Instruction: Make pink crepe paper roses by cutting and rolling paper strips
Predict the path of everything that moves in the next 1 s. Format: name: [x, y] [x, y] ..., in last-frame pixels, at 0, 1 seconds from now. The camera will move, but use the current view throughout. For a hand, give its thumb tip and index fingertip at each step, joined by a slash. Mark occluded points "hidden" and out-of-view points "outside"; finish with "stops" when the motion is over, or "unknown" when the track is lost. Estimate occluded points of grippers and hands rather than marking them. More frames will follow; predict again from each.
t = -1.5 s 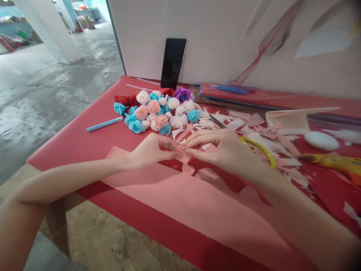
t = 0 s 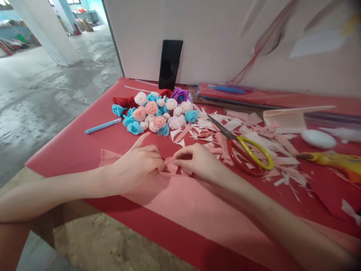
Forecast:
small pink crepe paper petal: [171, 165] [187, 169]
right hand: [175, 161]/[173, 165] [191, 162]/[187, 165]

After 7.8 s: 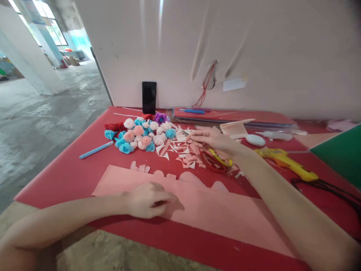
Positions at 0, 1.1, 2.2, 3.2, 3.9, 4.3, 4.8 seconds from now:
large rounded pink crepe paper petal: [219, 187] [223, 184] [221, 190] [223, 191] [225, 197] [225, 197] [221, 187]
left hand: [167, 203]/[178, 208] [177, 185]/[188, 183] [206, 216]/[214, 206] stops
right hand: [188, 138]/[188, 143] [230, 175]/[229, 186] [233, 188]/[222, 191] [224, 188]/[249, 198] [232, 195]/[257, 205] [230, 194]/[260, 204] [236, 188]/[264, 199]

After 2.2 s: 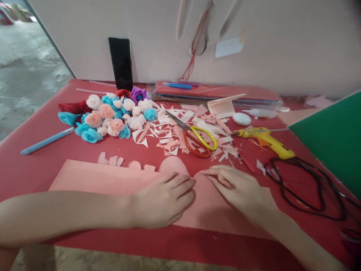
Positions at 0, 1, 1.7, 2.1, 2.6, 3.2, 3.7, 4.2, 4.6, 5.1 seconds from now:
small pink crepe paper petal: [149, 168] [149, 168] [149, 168] [149, 168] [149, 168] [149, 168] [151, 169] [152, 170] [149, 166] [172, 168]
large rounded pink crepe paper petal: [203, 176] [205, 178] [206, 184] [206, 185] [203, 174] [200, 173] [201, 174] stops
left hand: [185, 208]/[195, 195] [185, 210]/[195, 196] [185, 211]/[195, 196] [185, 211]/[195, 196] [185, 211]/[195, 197] [184, 201]/[196, 192] [151, 171]/[152, 171] [150, 176]/[151, 174] [147, 160]/[146, 164] [170, 171]/[168, 172]
right hand: [215, 174]/[204, 177] [206, 175]/[231, 185] [213, 181]/[238, 191] [212, 181]/[241, 190] [219, 174]/[246, 186] [209, 176]/[222, 188] [192, 177]/[188, 183] [178, 179]/[172, 186] [180, 179]/[174, 185] [173, 178]/[175, 180]

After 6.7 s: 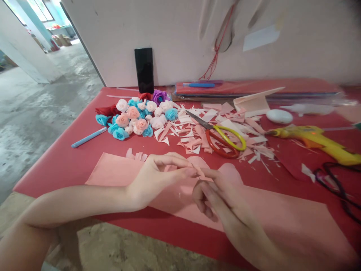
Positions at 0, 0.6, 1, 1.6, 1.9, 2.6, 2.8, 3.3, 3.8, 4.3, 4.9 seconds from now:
small pink crepe paper petal: [200, 172] [198, 168] [200, 167] [196, 170] [196, 172] [197, 174] [197, 174] [197, 180] [194, 179] [193, 178] [197, 180]
left hand: [196, 173]/[198, 171] [191, 166]/[199, 177] [189, 167]/[200, 174] [193, 172]/[197, 174] [195, 173]/[200, 176] [195, 178]/[199, 174] [195, 177]/[196, 175] [199, 184]/[197, 186] [194, 176]/[186, 178] [192, 171]/[183, 175] [193, 182]/[195, 189]
right hand: [202, 181]/[190, 177] [202, 175]/[193, 178] [204, 174]/[197, 178] [200, 178]/[197, 188] [201, 180]/[198, 190] [198, 182]/[198, 196] [198, 181]/[199, 197] [193, 188]/[191, 196] [193, 184]/[194, 199] [195, 184]/[191, 191] [196, 182]/[198, 201]

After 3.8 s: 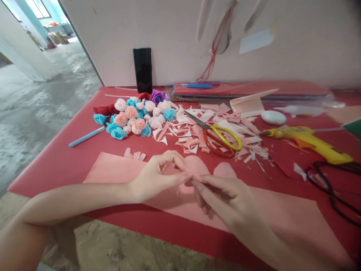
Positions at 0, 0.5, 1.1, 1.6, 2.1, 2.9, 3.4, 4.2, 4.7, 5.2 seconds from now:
left hand: [191, 175]/[183, 177] [190, 170]/[180, 173] [190, 181]/[193, 187] [188, 173]/[191, 180] [191, 173]/[189, 177] [192, 178]/[190, 180] [190, 176]/[187, 182] [193, 176]/[188, 181] [192, 175]/[188, 180] [184, 160]/[189, 176]
right hand: [190, 183]/[191, 197] [192, 182]/[188, 189] [193, 181]/[195, 199] [191, 181]/[201, 204] [194, 184]/[199, 201] [195, 184]/[197, 200] [196, 181]/[190, 188] [196, 181]/[197, 198] [196, 181]/[197, 198] [193, 181]/[197, 202]

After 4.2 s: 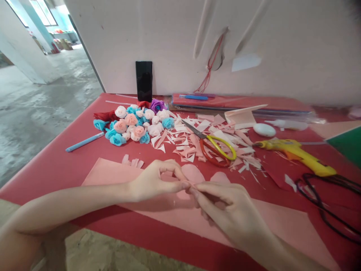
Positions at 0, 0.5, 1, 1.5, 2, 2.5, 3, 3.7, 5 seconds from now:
small pink crepe paper petal: [191, 185] [191, 185] [187, 183] [195, 189] [195, 192] stops
left hand: [190, 185]/[185, 190] [189, 185]/[185, 189] [182, 169]/[186, 185] [192, 192]/[197, 186] [190, 187]/[191, 191] [195, 193]/[198, 190] [193, 195]/[198, 197] [191, 193]/[189, 196] [193, 190]/[190, 197]
right hand: [193, 190]/[194, 208] [193, 190]/[194, 208] [190, 190]/[194, 212] [192, 196]/[200, 220] [194, 198]/[202, 226] [201, 197]/[196, 214] [195, 198]/[207, 230] [203, 198]/[197, 212] [193, 198]/[190, 207]

